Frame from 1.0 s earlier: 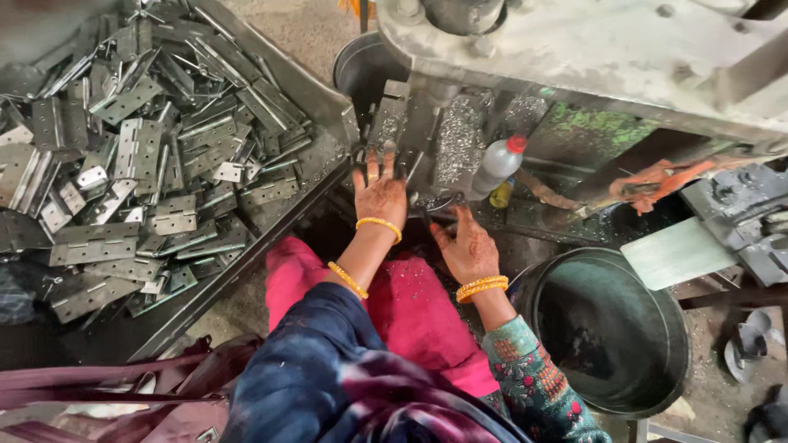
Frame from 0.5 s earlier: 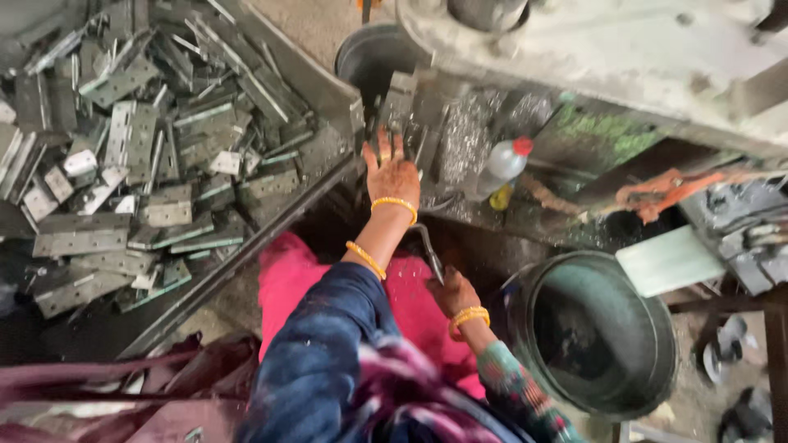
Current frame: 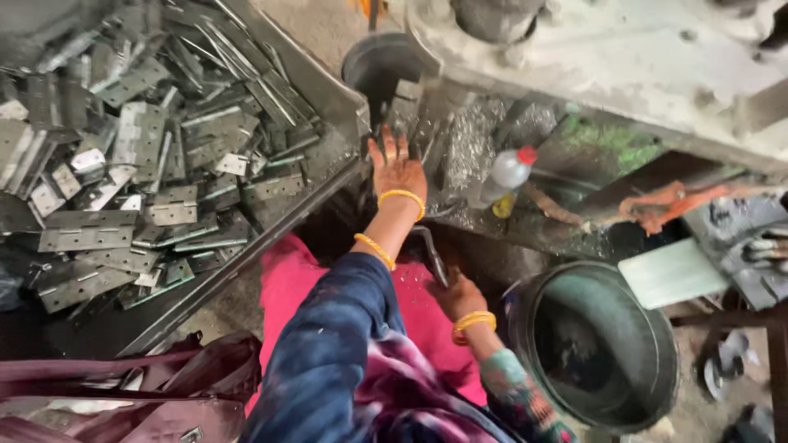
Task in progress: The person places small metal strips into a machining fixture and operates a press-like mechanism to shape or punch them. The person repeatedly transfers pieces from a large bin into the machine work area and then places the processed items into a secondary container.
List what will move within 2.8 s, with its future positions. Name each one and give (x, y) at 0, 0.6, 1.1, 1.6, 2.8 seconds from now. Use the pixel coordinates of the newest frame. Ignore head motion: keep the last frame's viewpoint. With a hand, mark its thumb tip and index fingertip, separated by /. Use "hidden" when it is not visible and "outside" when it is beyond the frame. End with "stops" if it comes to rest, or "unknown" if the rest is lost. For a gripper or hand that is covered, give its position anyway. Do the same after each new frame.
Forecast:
bent metal lever handle: (431, 249) (432, 238) (435, 244) (426, 242) (422, 225)
left hand: (415, 170)/(410, 157) (413, 155)/(405, 145) (371, 167)/(367, 154) (253, 194)/(247, 175) (222, 170)/(215, 162)
right hand: (428, 271)/(447, 264) (433, 266)/(449, 260) (438, 280)/(462, 256) (441, 240)/(457, 222) (435, 250)/(445, 233)

